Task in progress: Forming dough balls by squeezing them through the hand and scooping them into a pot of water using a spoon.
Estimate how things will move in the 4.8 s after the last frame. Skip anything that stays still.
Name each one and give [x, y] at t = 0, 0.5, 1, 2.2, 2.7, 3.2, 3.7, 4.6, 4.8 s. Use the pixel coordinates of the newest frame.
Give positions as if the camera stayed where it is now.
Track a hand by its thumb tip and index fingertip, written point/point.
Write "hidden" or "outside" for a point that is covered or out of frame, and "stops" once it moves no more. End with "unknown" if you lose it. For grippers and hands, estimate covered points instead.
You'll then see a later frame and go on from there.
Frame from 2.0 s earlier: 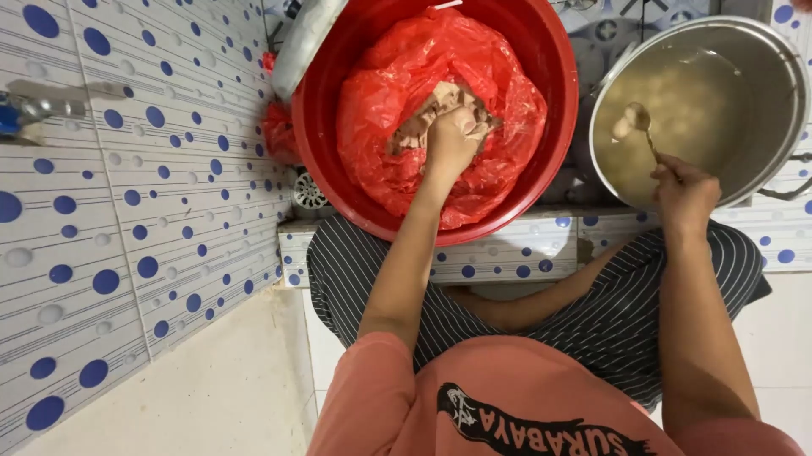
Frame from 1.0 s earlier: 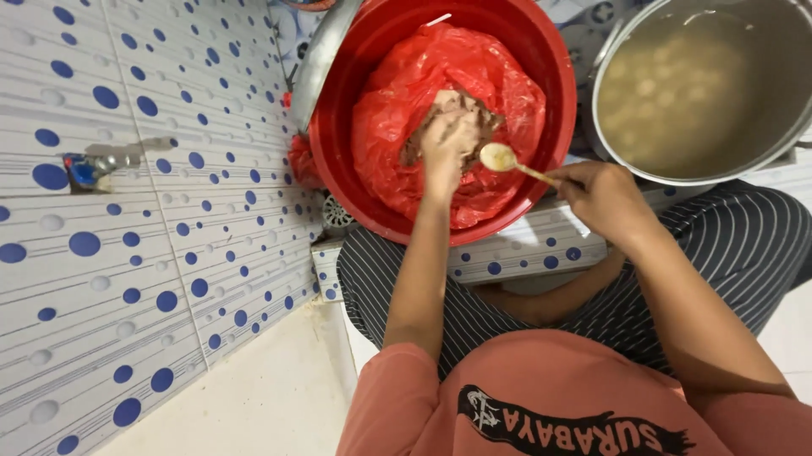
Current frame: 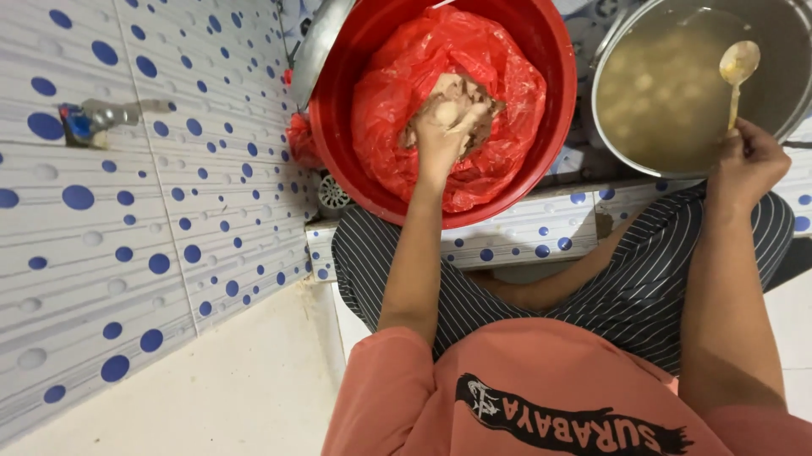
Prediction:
gold metal spoon: [736, 86] [731, 89] [684, 68] [482, 120] [557, 129] [658, 85] [509, 166] [559, 146] [559, 144]
handful of beige dough: [457, 117] [464, 121] [467, 118] [474, 128] [472, 125] [462, 123] [485, 128] [454, 125] [464, 127]
small dough ball: hidden [457, 115] [461, 113] [466, 114] [538, 111] hidden hidden hidden hidden
left hand: [479, 113]/[468, 97] [489, 113]/[477, 112] [492, 118]/[481, 96] [498, 124]/[490, 111] [478, 128]/[482, 130] [488, 115]/[454, 132] [505, 131]/[514, 119] [461, 120]/[471, 109] [482, 115]/[482, 116]
right hand: [732, 133]/[730, 115] [732, 137]/[725, 116] [696, 120]/[695, 109] [535, 151]/[511, 131] [590, 154]/[583, 147] [677, 121]/[668, 111] [540, 182]/[529, 175] [587, 177]/[578, 174] [587, 171]/[579, 168]

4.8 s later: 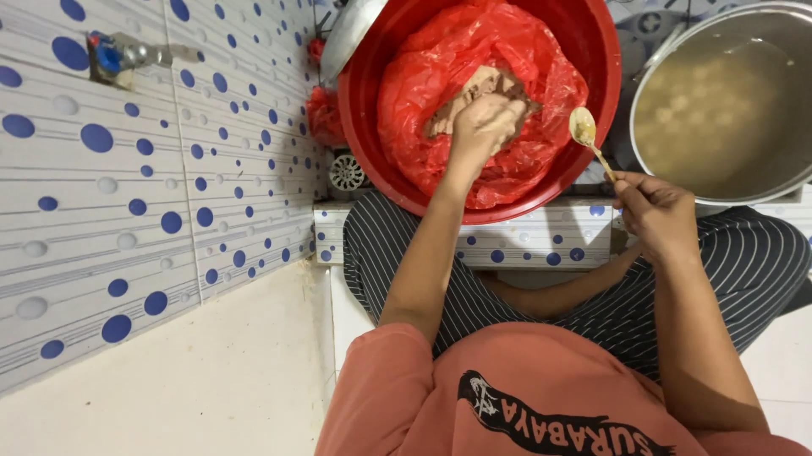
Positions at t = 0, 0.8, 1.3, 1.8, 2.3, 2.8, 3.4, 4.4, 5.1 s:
gold metal spoon: [594, 148] [589, 142] [593, 137] [540, 110] [524, 137] [695, 127] [716, 123] [719, 127] [758, 143]
handful of beige dough: [500, 119] [506, 113] [500, 114] [508, 124] [486, 126] [485, 124] [465, 112] [475, 126] [530, 169]
small dough ball: hidden hidden hidden [505, 118] [502, 124] [677, 109] hidden hidden hidden
left hand: [520, 109]/[520, 110] [533, 119]/[528, 97] [516, 109]/[514, 129] [532, 130]/[525, 117] [502, 132]/[507, 137] [482, 132]/[486, 133] [470, 132]/[481, 118] [476, 138]/[473, 112] [571, 145]/[538, 138]
right hand: [618, 179]/[610, 176] [614, 175]/[607, 172] [618, 173]/[611, 169] [588, 148]/[576, 130] [557, 166]/[550, 156] [719, 161]/[710, 146] [736, 161]/[720, 144] [731, 165]/[725, 156] [749, 178]/[746, 169]

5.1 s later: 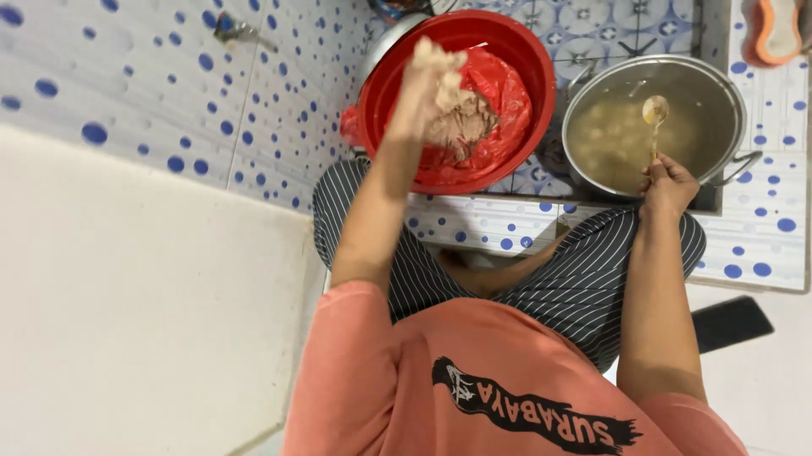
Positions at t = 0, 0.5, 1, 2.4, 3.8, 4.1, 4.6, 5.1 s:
gold metal spoon: [656, 128] [660, 132] [671, 129] [547, 82] [468, 65] [468, 90] [567, 122] [553, 127]
handful of beige dough: [440, 73] [414, 46] [386, 15] [463, 99] [464, 101] [465, 106] [469, 125] [466, 116]
small dough ball: hidden hidden hidden [455, 88] [459, 92] [464, 97] [555, 106] hidden
right hand: [653, 158]/[652, 151] [659, 164]/[657, 156] [665, 163]/[667, 152] [557, 112]/[556, 107] [501, 90]/[486, 76] [488, 113]/[481, 97] [585, 150]/[577, 149] [576, 151]/[568, 155]

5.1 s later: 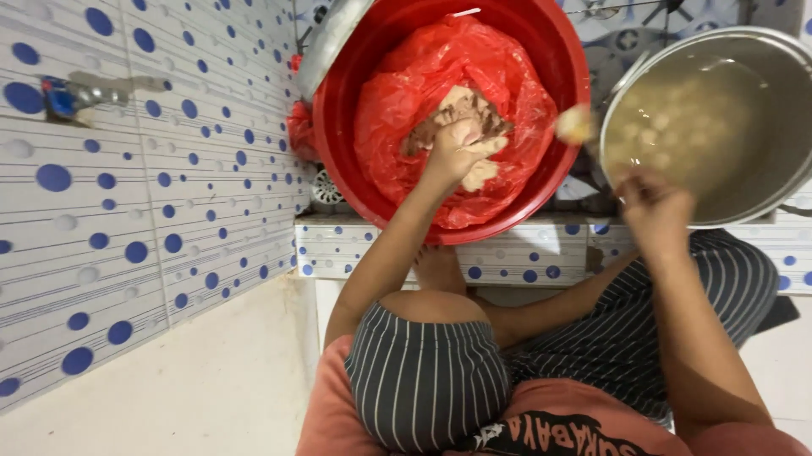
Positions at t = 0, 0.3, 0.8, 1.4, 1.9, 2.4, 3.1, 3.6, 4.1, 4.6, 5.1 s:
gold metal spoon: [591, 148] [518, 183] [786, 176] outside outside [740, 291] [555, 215] [561, 195] [559, 165] [527, 140] [502, 150]
handful of beige dough: [476, 155] [492, 155] [447, 145] [473, 168] [486, 168] [481, 147] [464, 149] [473, 159] [474, 147] [465, 153] [480, 156]
left hand: [505, 143]/[495, 134] [497, 157]/[514, 136] [446, 122]/[446, 139] [481, 137]/[482, 147] [501, 143]/[487, 149] [494, 133]/[477, 143] [481, 150]/[466, 146] [424, 159]/[482, 127] [500, 149]/[495, 137] [500, 157]/[488, 144] [504, 162]/[497, 144]
right hand: [627, 183]/[617, 189] [548, 201]/[536, 191] [745, 242]/[748, 228] [780, 333]/[762, 332] [797, 337]/[780, 332] [706, 242]/[691, 236] [558, 256]/[546, 260] [561, 240]/[544, 234] [566, 214]/[556, 216] [560, 183]/[553, 171] [548, 181]/[532, 166]

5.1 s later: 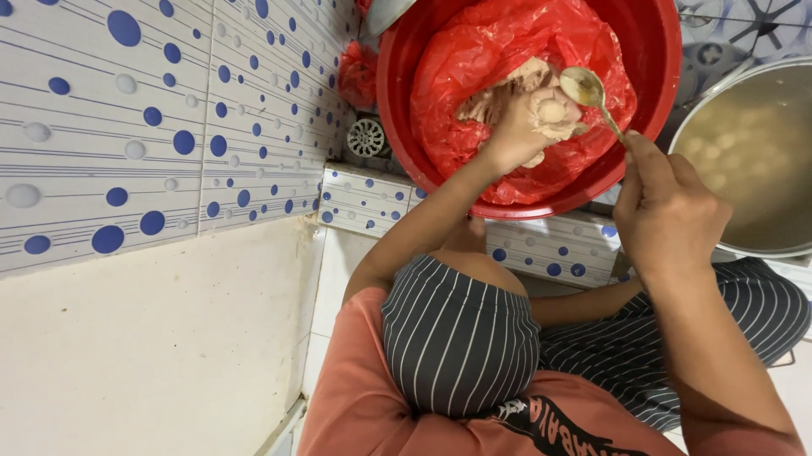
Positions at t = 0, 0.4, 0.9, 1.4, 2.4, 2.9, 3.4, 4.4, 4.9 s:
gold metal spoon: [601, 110] [577, 130] [686, 159] [779, 143] [653, 159] [805, 160] [787, 159] [786, 157] [775, 133]
handful of beige dough: [553, 123] [547, 127] [532, 129] [535, 119] [511, 110] [527, 106] [537, 119] [532, 107] [531, 110]
small dough ball: [551, 111] [547, 113] [671, 132] hidden hidden hidden hidden hidden hidden
left hand: [577, 135]/[576, 113] [574, 131]/[577, 121] [540, 131]/[529, 138] [554, 127]/[525, 127] [536, 115]/[529, 97] [543, 78]/[542, 88] [564, 132]/[556, 111] [555, 127]/[552, 92] [536, 104]/[548, 92]
right hand: [642, 153]/[632, 133] [609, 173]/[600, 151] [705, 196]/[701, 191] [776, 184]/[775, 169] [685, 197]/[679, 184] [785, 200]/[772, 193] [775, 195]/[763, 197] [776, 195]/[774, 182] [769, 185]/[771, 172]

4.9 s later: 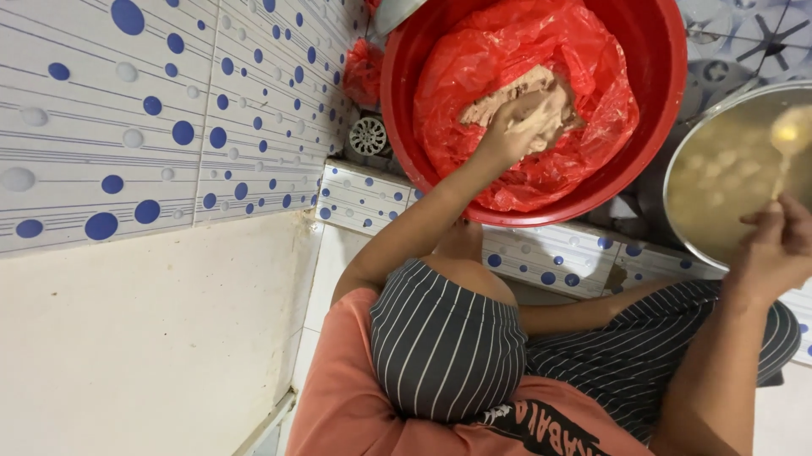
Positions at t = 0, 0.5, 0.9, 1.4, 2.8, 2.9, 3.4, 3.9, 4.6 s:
gold metal spoon: [785, 156] [596, 120] [573, 146] [666, 185] [746, 217] [760, 205] [713, 180] [583, 158] [572, 153]
handful of beige dough: [540, 119] [550, 135] [546, 138] [527, 142] [535, 137] [535, 138] [549, 133] [546, 126] [538, 146]
small dough ball: hidden [545, 122] [543, 127] [657, 159] hidden hidden hidden hidden hidden
left hand: [547, 113]/[559, 102] [577, 144]/[568, 130] [571, 146]/[573, 131] [530, 144]/[529, 147] [523, 143]/[524, 146] [521, 145]/[522, 145] [563, 140]/[562, 125] [549, 137]/[552, 109] [566, 94]/[564, 130]
right hand: [777, 208]/[779, 195] [638, 174]/[625, 154] [600, 189]/[593, 169] [689, 221]/[686, 214] [765, 251]/[759, 232] [777, 252]/[772, 225] [727, 225]/[726, 211] [600, 211]/[591, 187] [609, 194]/[598, 181]

